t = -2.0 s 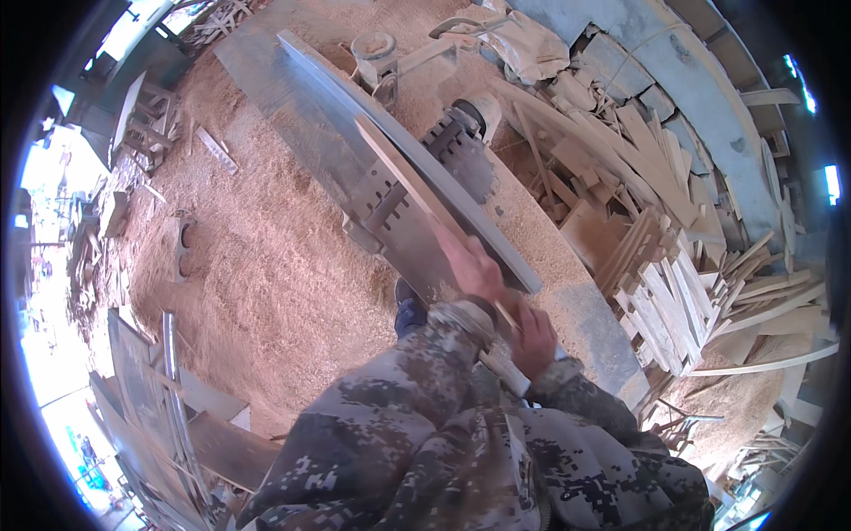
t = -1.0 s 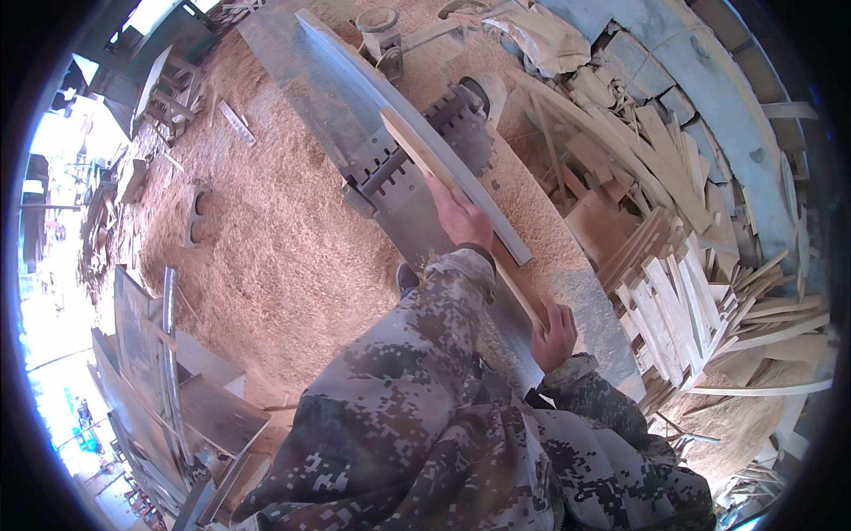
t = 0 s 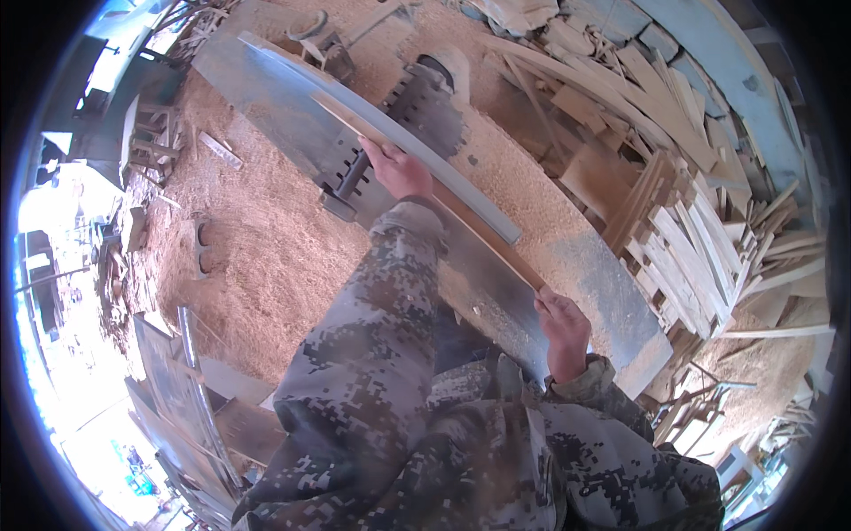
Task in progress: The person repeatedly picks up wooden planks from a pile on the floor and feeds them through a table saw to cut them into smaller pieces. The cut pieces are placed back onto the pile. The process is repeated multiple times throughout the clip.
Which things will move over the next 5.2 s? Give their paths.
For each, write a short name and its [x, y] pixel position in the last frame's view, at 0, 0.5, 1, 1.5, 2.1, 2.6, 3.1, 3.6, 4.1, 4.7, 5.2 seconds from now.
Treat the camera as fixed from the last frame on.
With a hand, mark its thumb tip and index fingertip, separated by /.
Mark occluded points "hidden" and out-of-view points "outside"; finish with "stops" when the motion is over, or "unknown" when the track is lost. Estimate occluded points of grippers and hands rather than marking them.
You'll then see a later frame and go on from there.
wide light wooden plank: [423, 183] [400, 164] [362, 141] [322, 118] [310, 109] [340, 160] [509, 229] [478, 204] [444, 183] [434, 181] [421, 176]
left hand: [384, 143]/[360, 135] [352, 120]/[332, 115] [311, 95]/[307, 90] [273, 74]/[280, 71] [282, 74]/[264, 72] [312, 165]/[294, 147] [505, 247]/[488, 222] [463, 202]/[431, 189] [423, 171]/[395, 159] [401, 153]/[379, 146] [386, 144]/[365, 138]
right hand: [544, 316]/[543, 296] [509, 299]/[512, 266] [445, 254]/[450, 218] [365, 197]/[375, 164] [333, 172]/[348, 142] [391, 215]/[396, 196] [581, 333]/[588, 314] [563, 310]/[565, 288] [536, 283]/[538, 253] [552, 310]/[556, 291] [537, 310]/[536, 287]

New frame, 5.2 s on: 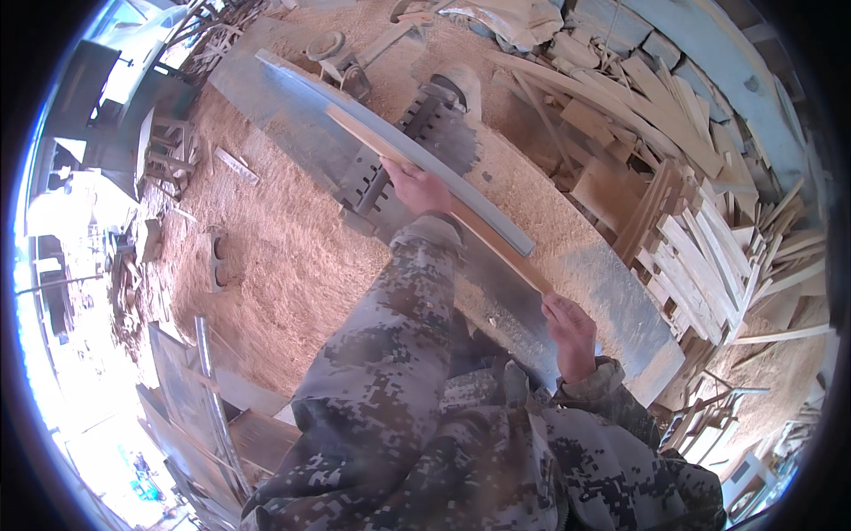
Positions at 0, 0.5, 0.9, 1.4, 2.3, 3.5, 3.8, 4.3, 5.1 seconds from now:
wide light wooden plank: [436, 192] [397, 170] [358, 149] [334, 139] [310, 179] [652, 455] [674, 466] [674, 466] hidden
left hand: [403, 162]/[382, 156] [357, 133]/[345, 128] [323, 108]/[323, 104] [292, 98]/[294, 92] [373, 159]/[370, 118] [615, 419]/[625, 405] [609, 389]/[615, 383] [609, 368]/[614, 366] [583, 517]/[587, 510]
right hand: [550, 320]/[549, 297] [493, 288]/[503, 258] [439, 248]/[451, 219] [366, 195]/[386, 170] [361, 224]/[375, 199] [662, 503]/[664, 494] [665, 449]/[666, 447] [467, 450]/[462, 445] [490, 481]/[485, 474]

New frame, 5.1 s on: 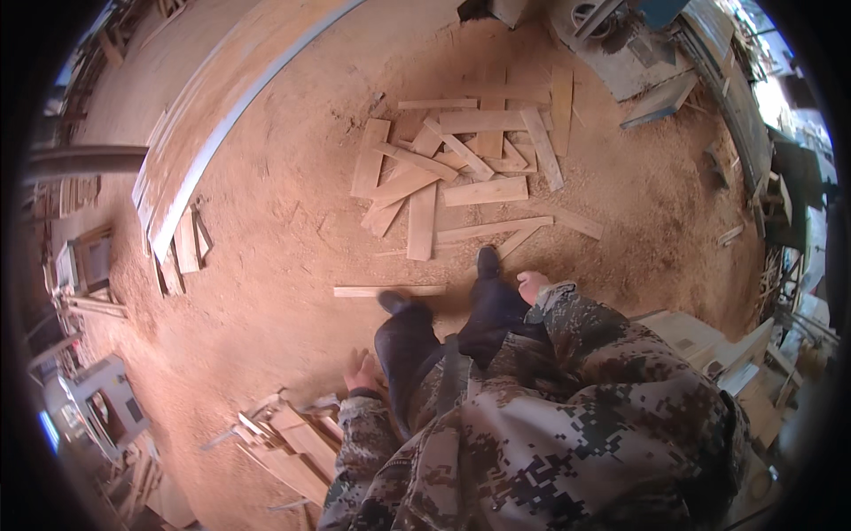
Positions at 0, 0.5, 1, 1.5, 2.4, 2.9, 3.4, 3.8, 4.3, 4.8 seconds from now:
pale wooden plank with knots: [399, 183] [399, 183] [399, 183] [385, 197] [487, 223] [634, 370] [595, 435] [578, 426] [575, 427] [611, 426]
yellowish wooden plank: [412, 181] [412, 181] [429, 184] [413, 176] [526, 235] [650, 378] [570, 443] [562, 447] [553, 452] [553, 452]
narrower pale wooden plank: [422, 220] [422, 220] [424, 241] [418, 229] [570, 390] [571, 437] [549, 424] stops
left hand: [366, 356]/[352, 349] [337, 241]/[334, 237] [382, 208]/[375, 201] [381, 195]/[381, 197] [479, 248]/[481, 243] [606, 391]/[611, 384] [573, 436]/[573, 437] [577, 413]/[575, 413] [560, 426]/[557, 405] [601, 426]/[600, 424]
right hand: [520, 285]/[518, 276] [441, 266]/[449, 270] [424, 273]/[431, 272] [420, 249]/[419, 248] [503, 429]/[509, 423] [569, 459]/[570, 454] [573, 454]/[570, 455] [544, 469]/[549, 474] [509, 439]/[507, 436] [548, 456]/[566, 458]

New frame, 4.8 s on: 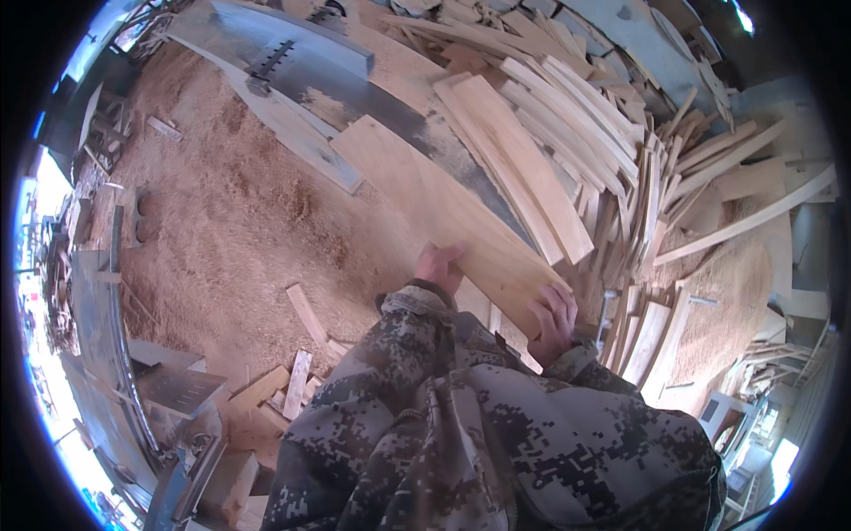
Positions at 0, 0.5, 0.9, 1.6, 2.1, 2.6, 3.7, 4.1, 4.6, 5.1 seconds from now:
pale wooden plank with knots: [449, 223] [363, 155] [355, 109] [363, 97] [323, 57] [288, 33] [307, 42] [356, 68] [308, 44] [280, 31]
left hand: [459, 240]/[456, 226] [383, 188]/[379, 168] [370, 136]/[365, 121] [398, 103]/[389, 104] [337, 54]/[310, 57] [294, 28]/[272, 32] [312, 29]/[287, 34] [364, 58]/[333, 59] [311, 38]/[284, 42] [276, 22]/[262, 26]
right hand: [543, 322]/[534, 305] [513, 264]/[510, 236] [450, 186]/[445, 159] [450, 156]/[445, 131] [397, 95]/[382, 72] [339, 57]/[326, 44] [372, 75]/[359, 58] [442, 125]/[431, 108] [377, 82]/[361, 65] [330, 54]/[316, 40]

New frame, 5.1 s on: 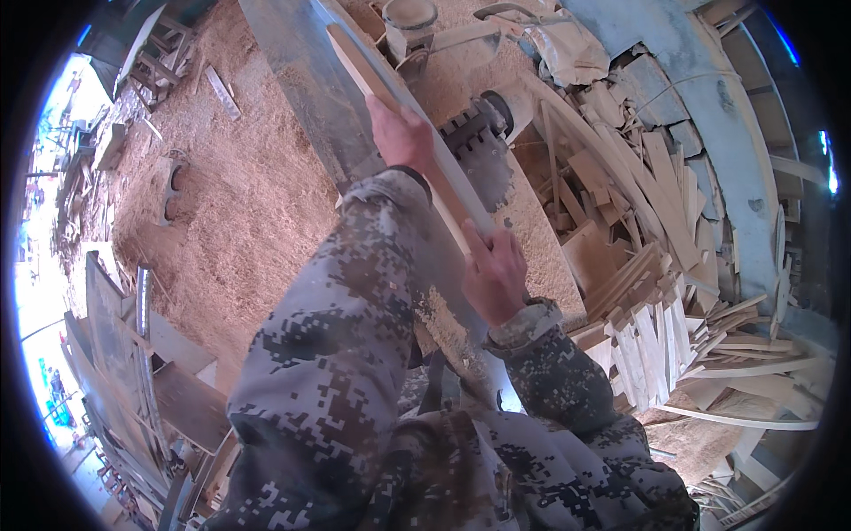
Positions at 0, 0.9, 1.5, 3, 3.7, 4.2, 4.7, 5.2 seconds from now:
pale wooden plank with knots: [410, 130] [348, 50] [357, 163] [435, 176] [391, 108] [373, 74] [386, 92] [492, 266]
left hand: [406, 107]/[379, 95] [362, 35]/[337, 29] [382, 201]/[366, 159] [432, 145]/[402, 129] [386, 73]/[370, 68] [358, 30]/[347, 31] [389, 64]/[363, 55] [506, 263]/[464, 241]
right hand: [477, 255]/[467, 223] [408, 132]/[393, 98] [434, 265]/[442, 236] [500, 298]/[494, 277] [453, 214]/[442, 185] [415, 146]/[402, 115] [449, 201]/[439, 169] [543, 380]/[544, 365]

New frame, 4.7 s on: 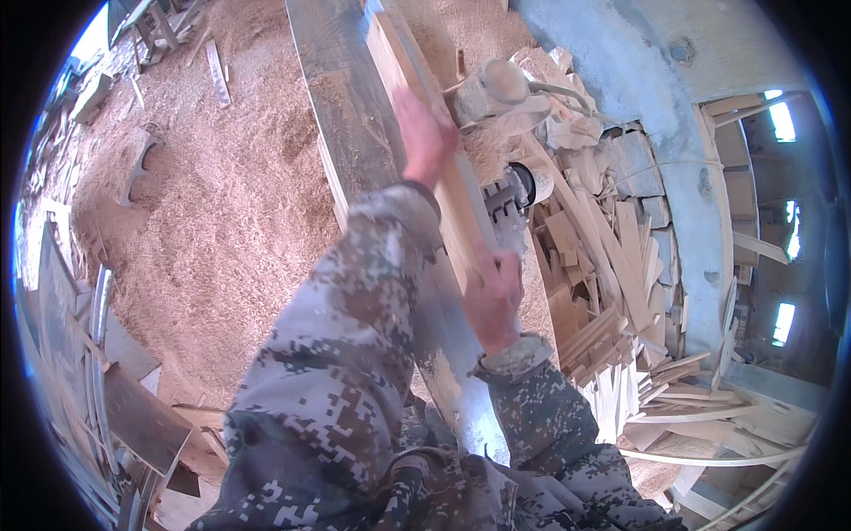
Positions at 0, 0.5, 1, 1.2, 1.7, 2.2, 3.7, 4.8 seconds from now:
pale wooden plank with knots: [433, 143] [493, 329] [489, 320] [484, 314] [479, 296] [473, 274] [430, 138] [413, 93]
left hand: [438, 110]/[410, 90] [507, 328]/[475, 305] [498, 309]/[464, 285] [496, 301]/[460, 276] [483, 273]/[445, 247] [472, 236]/[430, 212] [424, 98]/[404, 86] [419, 67]/[395, 56]
right hand: [476, 271]/[476, 240] [520, 427]/[523, 415] [518, 419]/[518, 406] [517, 416]/[518, 404] [508, 402]/[512, 387] [498, 386]/[507, 364] [467, 261]/[465, 229] [457, 215]/[454, 180]

